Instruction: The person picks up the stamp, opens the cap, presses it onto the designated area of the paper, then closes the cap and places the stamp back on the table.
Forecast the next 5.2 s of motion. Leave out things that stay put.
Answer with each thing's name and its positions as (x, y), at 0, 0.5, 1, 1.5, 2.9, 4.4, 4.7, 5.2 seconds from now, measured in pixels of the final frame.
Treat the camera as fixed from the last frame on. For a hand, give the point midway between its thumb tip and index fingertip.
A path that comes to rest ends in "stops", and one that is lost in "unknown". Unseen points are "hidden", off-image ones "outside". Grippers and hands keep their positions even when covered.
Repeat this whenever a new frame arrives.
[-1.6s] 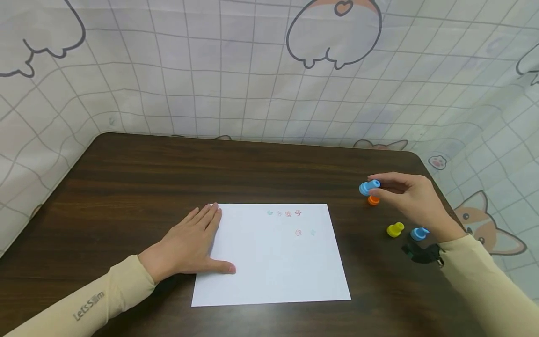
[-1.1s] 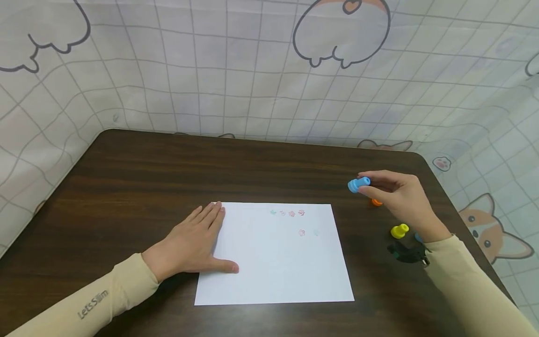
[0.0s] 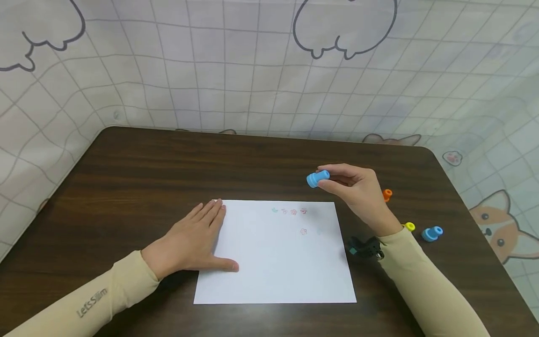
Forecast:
light blue stamp: (318, 178) (316, 179) (314, 181) (306, 185) (295, 194) (295, 196) stops
light blue stamp cap: (310, 182) (309, 183) (306, 185) (297, 188) (286, 196) stops
left hand: (232, 233) (235, 231) (262, 197) (282, 187) (286, 199) stops
right hand: (317, 176) (315, 178) (314, 179) (306, 183) (295, 192) (296, 195) stops

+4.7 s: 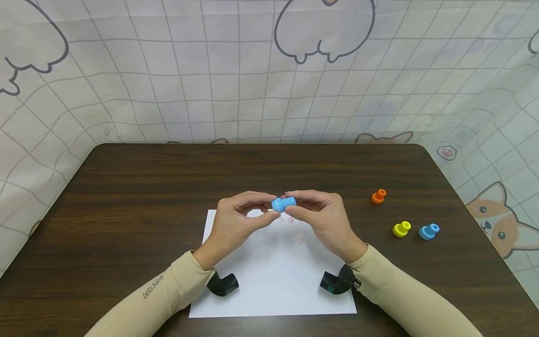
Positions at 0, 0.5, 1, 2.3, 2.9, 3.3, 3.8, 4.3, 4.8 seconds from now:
light blue stamp: (285, 203) (285, 204) (284, 204) (292, 196) (299, 195) (300, 201) (298, 209) (294, 215) (292, 222)
light blue stamp cap: (275, 205) (275, 206) (274, 205) (270, 200) (253, 198) (242, 203) (235, 209) (232, 213) (231, 215)
left hand: (275, 207) (275, 207) (275, 207) (268, 201) (253, 198) (243, 203) (237, 207) (233, 211) (231, 212)
right hand: (285, 201) (285, 203) (285, 203) (291, 195) (298, 193) (298, 199) (296, 206) (292, 213) (290, 218)

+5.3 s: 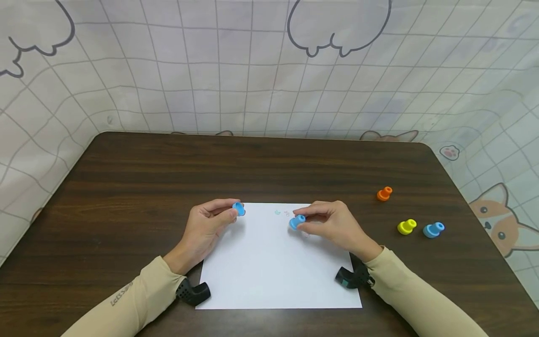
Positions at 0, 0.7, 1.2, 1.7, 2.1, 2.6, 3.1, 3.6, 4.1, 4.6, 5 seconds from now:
light blue stamp: (297, 222) (295, 226) (294, 228) (293, 230) (292, 231) (291, 231) (292, 231) (292, 231) (296, 222) (315, 202) (326, 192)
light blue stamp cap: (239, 209) (239, 209) (240, 209) (240, 210) (240, 210) (239, 209) (240, 210) (240, 208) (242, 206) (249, 200) (266, 193)
left hand: (238, 205) (238, 206) (238, 206) (239, 207) (239, 207) (239, 206) (240, 207) (241, 206) (243, 204) (250, 197) (265, 191)
right hand: (295, 219) (293, 224) (292, 226) (291, 227) (290, 228) (289, 229) (290, 229) (289, 228) (295, 219) (312, 202) (325, 190)

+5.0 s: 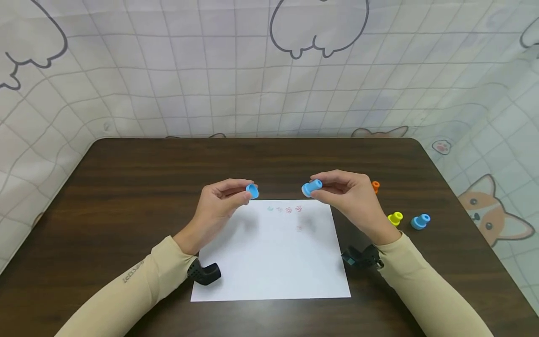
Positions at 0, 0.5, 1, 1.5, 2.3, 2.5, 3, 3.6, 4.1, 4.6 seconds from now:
light blue stamp: (312, 188) (315, 184) (315, 186) (314, 186) (309, 189) (307, 191) (304, 193) (316, 188) (333, 188) (348, 196)
light blue stamp cap: (253, 191) (278, 187) (295, 189) (302, 191) (300, 192) (297, 195) (294, 197) (308, 192) (326, 192) (341, 199)
left hand: (252, 189) (276, 186) (295, 188) (303, 189) (301, 192) (299, 194) (294, 196) (264, 189) (245, 209) (240, 227)
right hand: (310, 186) (314, 183) (314, 185) (313, 186) (309, 190) (306, 192) (302, 193) (315, 187) (329, 188) (342, 196)

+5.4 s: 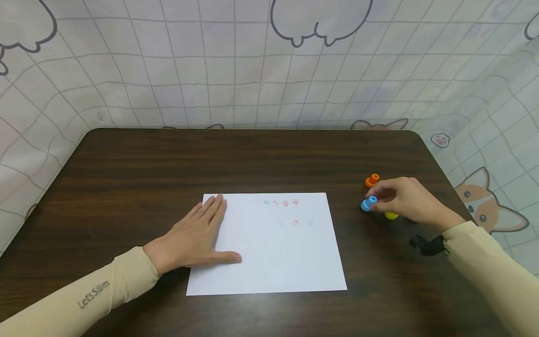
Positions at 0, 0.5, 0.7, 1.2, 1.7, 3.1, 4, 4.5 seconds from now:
light blue stamp: (369, 203) (378, 206) (381, 207) (387, 210) stops
light blue stamp cap: (365, 207) (373, 210) (377, 211) (383, 214) stops
right hand: (364, 203) (372, 206) (375, 207) (380, 210) (381, 191) (364, 183) (367, 180) (367, 176)

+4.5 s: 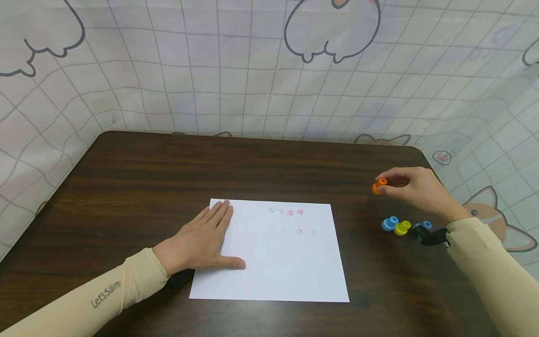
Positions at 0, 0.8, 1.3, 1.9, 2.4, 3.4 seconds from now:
orange stamp: (379, 186) (361, 182) (343, 182) (321, 183) (309, 185) (290, 171)
right hand: (372, 186) (353, 181) (339, 179) (317, 180) (306, 182) (289, 169)

